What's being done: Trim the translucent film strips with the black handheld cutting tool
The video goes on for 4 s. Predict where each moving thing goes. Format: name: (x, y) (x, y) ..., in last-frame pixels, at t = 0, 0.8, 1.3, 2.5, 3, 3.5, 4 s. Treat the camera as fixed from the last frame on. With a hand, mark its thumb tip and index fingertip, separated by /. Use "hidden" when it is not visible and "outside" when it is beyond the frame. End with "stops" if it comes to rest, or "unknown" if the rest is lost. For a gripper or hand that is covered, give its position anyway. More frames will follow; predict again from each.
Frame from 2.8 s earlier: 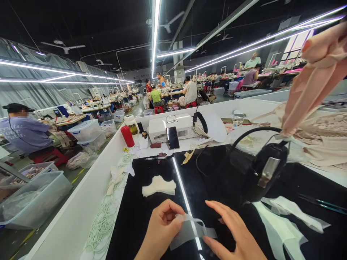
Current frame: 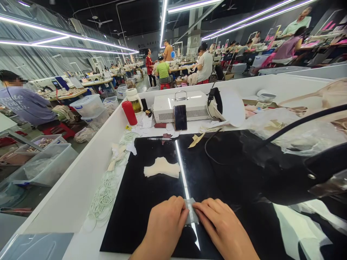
translucent film piece: (190, 212) (191, 203) (192, 203) (203, 216) stops
black handheld cutting tool: (312, 177) (312, 177) (312, 177) (328, 173) (248, 178) (242, 177) (239, 176)
left hand: (181, 208)/(182, 214) (191, 215)/(199, 213) (188, 214)/(195, 212) (206, 228)/(200, 214) (211, 231)/(201, 216) stops
right hand: (199, 211)/(191, 207) (199, 210)/(191, 207) (199, 210)/(193, 209) (281, 174)/(284, 151) (221, 186)/(229, 168) (216, 181)/(226, 166) (214, 180)/(222, 166)

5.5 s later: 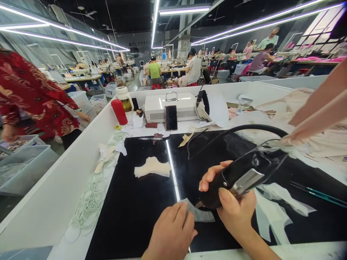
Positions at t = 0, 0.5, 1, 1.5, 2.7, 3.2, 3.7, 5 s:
translucent film piece: (194, 212) (198, 215) (209, 222) (211, 223) (211, 222) (212, 223) (211, 222) (170, 226)
black handheld cutting tool: (240, 177) (275, 188) (278, 197) (290, 204) (283, 200) (282, 200) (286, 208) (212, 201)
left hand: (199, 225)/(191, 213) (195, 224)/(194, 214) (205, 218)/(208, 217) (206, 220)/(208, 222) (205, 221)/(211, 220) (207, 223)/(212, 220) (208, 223)/(212, 220) (164, 230)/(169, 218)
right hand: (219, 184)/(223, 168) (246, 192)/(251, 176) (249, 201)/(255, 182) (259, 210)/(265, 190) (255, 204)/(260, 190) (250, 201)/(258, 188) (256, 211)/(264, 194) (189, 214)/(195, 187)

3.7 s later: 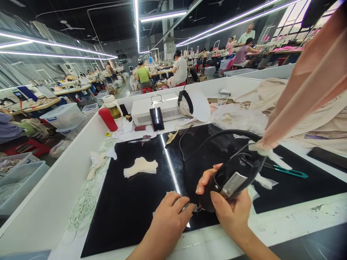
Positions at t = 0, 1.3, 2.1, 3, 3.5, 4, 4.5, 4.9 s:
translucent film piece: (193, 207) (159, 216) (156, 219) (168, 210) (175, 205) stops
black handheld cutting tool: (230, 181) (174, 184) (172, 185) (174, 177) (193, 165) (195, 170) (188, 170) (187, 170)
left hand: (190, 208)/(194, 206) (154, 222)/(157, 210) (146, 218)/(155, 209) unknown
right hand: (210, 187)/(217, 173) (157, 197)/(164, 175) (153, 196)/(159, 177) (158, 193)/(165, 173) (171, 177)/(183, 157) (179, 174)/(188, 157) (171, 176)/(181, 158) (170, 176)/(180, 158)

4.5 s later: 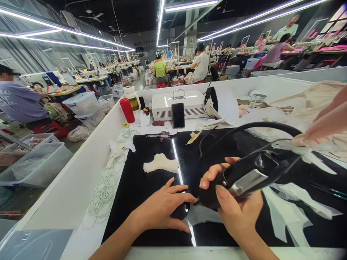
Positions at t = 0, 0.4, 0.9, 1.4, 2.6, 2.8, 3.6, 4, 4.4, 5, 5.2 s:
translucent film piece: (201, 214) (199, 214) (197, 215) (193, 218) (196, 206) (192, 208) (191, 203) (192, 205) stops
black handheld cutting tool: (241, 180) (237, 178) (236, 182) (241, 191) (260, 181) (263, 179) (252, 179) (249, 179) (254, 186) (260, 198) (258, 197)
left hand: (192, 234)/(199, 203) (194, 243)/(198, 201) (194, 246)/(198, 200) (194, 247)/(199, 199) (181, 214)/(181, 212) (170, 190)/(175, 195) (196, 226)/(196, 197) (198, 236)/(197, 199) stops
right hand: (214, 182)/(228, 162) (211, 181)/(225, 162) (210, 183)/(224, 165) (211, 193)/(220, 171) (230, 182)/(240, 164) (232, 179)/(245, 163) (221, 179)/(237, 163) (218, 181)/(235, 165) (222, 187)/(238, 169) (227, 197)/(239, 176) (226, 198)/(238, 177)

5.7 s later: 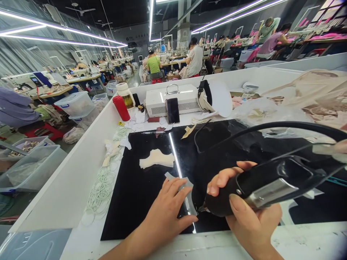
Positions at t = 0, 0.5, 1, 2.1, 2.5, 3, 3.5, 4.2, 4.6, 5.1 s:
translucent film piece: (187, 196) (188, 191) (189, 191) (195, 198) (195, 199) (194, 202) (193, 202) (193, 202) (192, 203) (192, 205)
black handheld cutting tool: (263, 185) (257, 187) (257, 187) (250, 180) (250, 180) (251, 186) (249, 185) (246, 184) (245, 193) (245, 201)
left hand: (193, 220)/(193, 191) (193, 216)/(196, 201) (195, 218)/(196, 202) (190, 211)/(197, 206) (190, 212)/(196, 205) (188, 220)/(198, 208) (189, 229)/(198, 207) (191, 234)/(199, 206) (193, 236)/(200, 205) (193, 237)/(198, 209)
right hand: (230, 189)/(239, 167) (222, 191)/(234, 168) (225, 190)/(236, 168) (222, 183)/(236, 165) (220, 181)/(235, 164) (222, 188)/(234, 167) (219, 187)/(230, 168) (218, 186)/(231, 169) (216, 194)/(226, 175) (217, 202)/(225, 179)

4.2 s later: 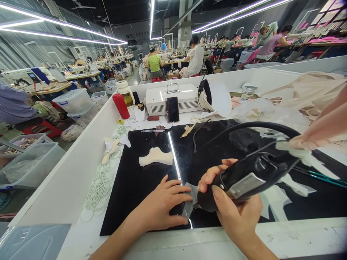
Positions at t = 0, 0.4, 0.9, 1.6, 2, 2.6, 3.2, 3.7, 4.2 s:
translucent film piece: (190, 199) (189, 200) (189, 201) (191, 200) (190, 199) (192, 198) (191, 198) (189, 195) (182, 195)
black handheld cutting tool: (240, 181) (239, 189) (238, 196) (252, 169) (247, 168) (255, 163) (254, 161) (269, 157) (291, 151)
left hand: (187, 228)/(195, 202) (189, 230)/(196, 202) (189, 231)/(194, 205) (195, 224)/(199, 197) (194, 223)/(199, 197) (192, 221)/(199, 197) (189, 209)/(195, 191) (179, 194)/(181, 194) (178, 188)/(178, 188)
right hand: (213, 182)/(226, 165) (211, 189)/(222, 171) (212, 196)/(220, 175) (226, 170)/(242, 155) (222, 168)/(238, 155) (231, 164)/(249, 150) (232, 162)/(249, 149) unknown

